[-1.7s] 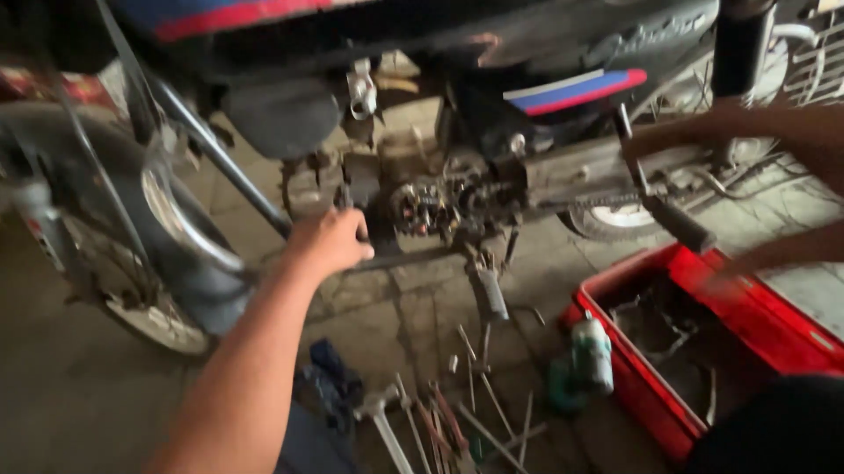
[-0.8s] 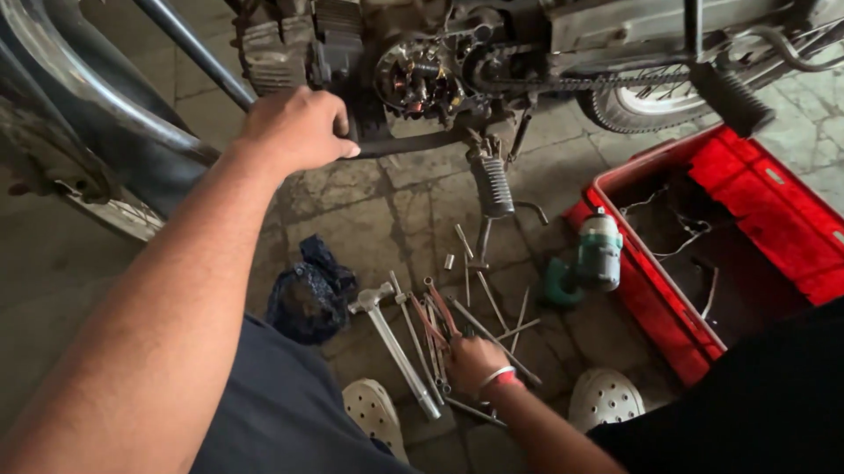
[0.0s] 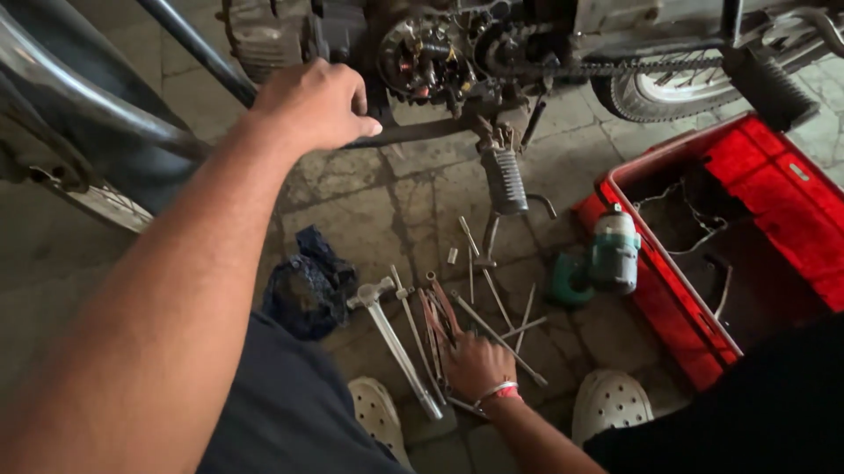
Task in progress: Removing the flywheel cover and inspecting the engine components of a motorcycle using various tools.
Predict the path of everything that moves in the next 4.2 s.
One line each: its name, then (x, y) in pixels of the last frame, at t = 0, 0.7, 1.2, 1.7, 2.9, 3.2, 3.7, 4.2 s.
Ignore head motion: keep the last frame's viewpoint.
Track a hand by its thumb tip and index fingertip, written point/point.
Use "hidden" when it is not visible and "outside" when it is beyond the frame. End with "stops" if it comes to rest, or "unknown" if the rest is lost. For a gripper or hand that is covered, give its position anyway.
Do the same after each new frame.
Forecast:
green-handled screwdriver: hidden (432, 270) (442, 168) (432, 179) (451, 327) (457, 340) hidden hidden
left hand: (373, 130)/(354, 109) (367, 138)/(344, 122) (443, 118)/(441, 146) (439, 135)/(431, 144) (389, 106)/(385, 116) (395, 121)/(392, 137) (387, 138)/(382, 162) (430, 199)/(395, 207)
right hand: (449, 348)/(467, 344) (419, 277)/(427, 272) (441, 174)/(455, 163) (426, 182)/(425, 181) (424, 346)/(435, 348) (409, 369)/(414, 372) unknown

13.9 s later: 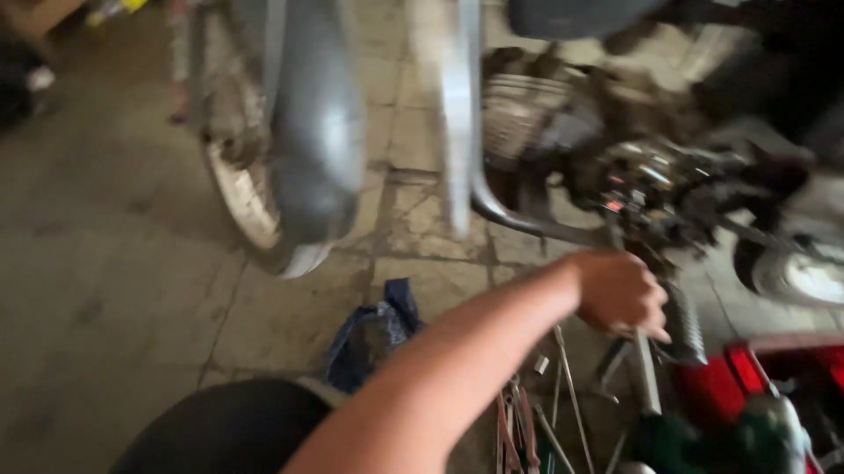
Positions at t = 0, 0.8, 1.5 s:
long steel chisel rod: (640, 336) (577, 328) (557, 285)
left hand: (645, 331)/(651, 331) (602, 337)/(585, 318) (567, 305)/(561, 288)

